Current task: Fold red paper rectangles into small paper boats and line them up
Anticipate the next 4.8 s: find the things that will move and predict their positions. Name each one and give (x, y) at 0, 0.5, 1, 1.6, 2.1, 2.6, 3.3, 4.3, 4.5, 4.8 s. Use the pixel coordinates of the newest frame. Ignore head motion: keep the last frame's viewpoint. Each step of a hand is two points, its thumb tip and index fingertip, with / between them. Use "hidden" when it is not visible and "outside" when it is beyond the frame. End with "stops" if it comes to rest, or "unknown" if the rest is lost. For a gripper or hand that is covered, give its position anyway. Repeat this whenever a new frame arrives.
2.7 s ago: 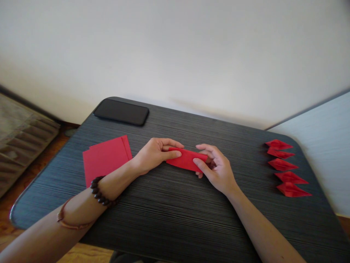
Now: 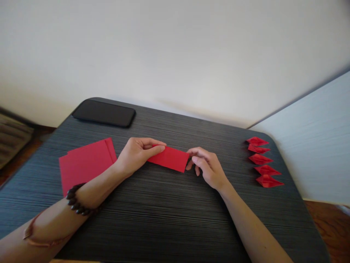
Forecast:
folded red paper: (169, 159) (174, 169) (186, 166) (174, 174) (175, 168) (183, 167) (173, 166) (182, 167) (181, 167) (177, 160)
left hand: (166, 147)/(167, 146) (171, 161)/(174, 161) (158, 153)/(163, 154) (170, 166)/(174, 169) (167, 160)/(170, 163) (162, 157)/(164, 162) (168, 160)/(170, 164) (163, 156)/(169, 155) (173, 170)/(179, 167) (170, 164)/(177, 159)
right hand: (192, 158)/(186, 158) (180, 169)/(178, 171) (192, 162)/(191, 165) (180, 169)/(177, 172) (187, 165)/(184, 166) (195, 162)/(193, 167) (190, 167)/(189, 171) (191, 161)/(192, 166) (185, 158)/(188, 159) (184, 158)/(186, 154)

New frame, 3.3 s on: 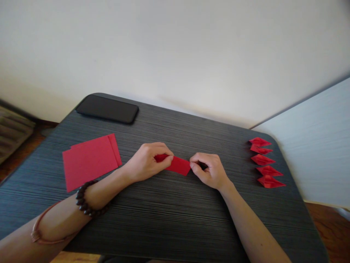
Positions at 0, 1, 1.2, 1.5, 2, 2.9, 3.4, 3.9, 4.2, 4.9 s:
folded red paper: (176, 164) (185, 165) (184, 165) (180, 158) (180, 159) (179, 159) (174, 160) stops
left hand: (171, 157)/(173, 162) (167, 153)/(173, 153) (176, 168)/(182, 165) (173, 162)/(180, 157) (173, 161)/(181, 155) (168, 164)/(182, 153) stops
right hand: (193, 165)/(192, 169) (194, 159)/(195, 165) (188, 156)/(190, 158) (187, 156)/(188, 152) (191, 161)/(187, 154) (191, 160)/(186, 150) (191, 163)/(181, 155) (190, 166)/(178, 157) stops

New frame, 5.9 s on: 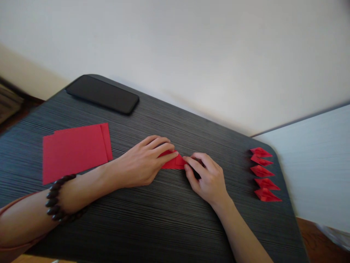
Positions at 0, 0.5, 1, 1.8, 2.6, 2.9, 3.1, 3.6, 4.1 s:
right hand: (188, 167)/(184, 160) (193, 170)/(187, 165) (193, 170)/(186, 165) (194, 170)/(186, 167) (194, 172)/(187, 169) (189, 167)/(182, 160) (192, 170)/(185, 165) (190, 169)/(183, 160) (195, 168)/(188, 163)

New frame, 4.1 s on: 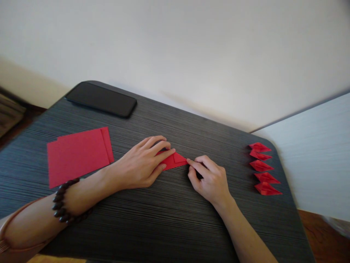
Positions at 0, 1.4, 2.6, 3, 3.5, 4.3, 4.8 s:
folded red paper: (172, 161) (178, 154) (175, 150) stops
left hand: (165, 164)/(176, 152) (168, 163)/(174, 150) (171, 160)/(170, 160) (167, 165)/(176, 158) stops
right hand: (194, 167)/(187, 162) (181, 173)/(181, 160) (183, 164)/(182, 162) (183, 158)/(187, 162) (184, 157)/(188, 161) (185, 160)/(188, 155) (184, 160)/(189, 153)

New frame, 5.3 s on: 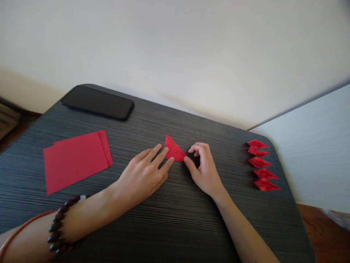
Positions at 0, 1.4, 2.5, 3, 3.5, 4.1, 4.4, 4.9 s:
folded red paper: (174, 150) (174, 152) (178, 154) (177, 155) (176, 157) (175, 161) (175, 163) (174, 164)
left hand: (166, 169)/(173, 160) (164, 171)/(175, 162) (165, 172)/(180, 165) (165, 173)/(179, 166) (169, 161)/(172, 147) (168, 157)/(172, 156) (169, 157)/(173, 154) (168, 159)/(167, 160)
right hand: (188, 159)/(189, 153) (183, 159)/(186, 151) (183, 160)/(187, 149) (192, 158)/(187, 148) (182, 162)/(181, 150) (181, 162)/(180, 158) (184, 160)/(179, 157) (183, 161)/(177, 159)

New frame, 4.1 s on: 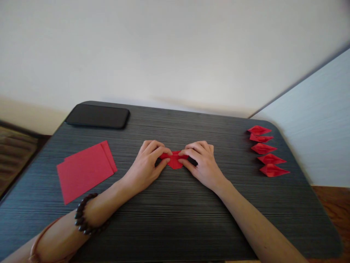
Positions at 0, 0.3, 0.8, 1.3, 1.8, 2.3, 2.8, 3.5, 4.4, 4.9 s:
folded red paper: (175, 159) (175, 161) (175, 163) (175, 163) (174, 164) (176, 163) (177, 163) (177, 164) (179, 168) (176, 169)
left hand: (168, 156)/(172, 155) (168, 157)/(172, 153) (168, 159)/(168, 160) (164, 164)/(170, 162) (166, 171)/(169, 165) (166, 170)/(171, 163) (165, 169)/(173, 162) (169, 159)/(176, 153) (176, 165)/(178, 163) (169, 166)/(173, 167)
right hand: (181, 160)/(180, 156) (183, 157)/(179, 155) (182, 159)/(177, 157) (186, 163)/(178, 161) (182, 159)/(180, 160) (188, 156)/(183, 151) (188, 156)/(183, 151) (184, 158)/(182, 158) (183, 164)/(186, 147) (181, 166)/(180, 168)

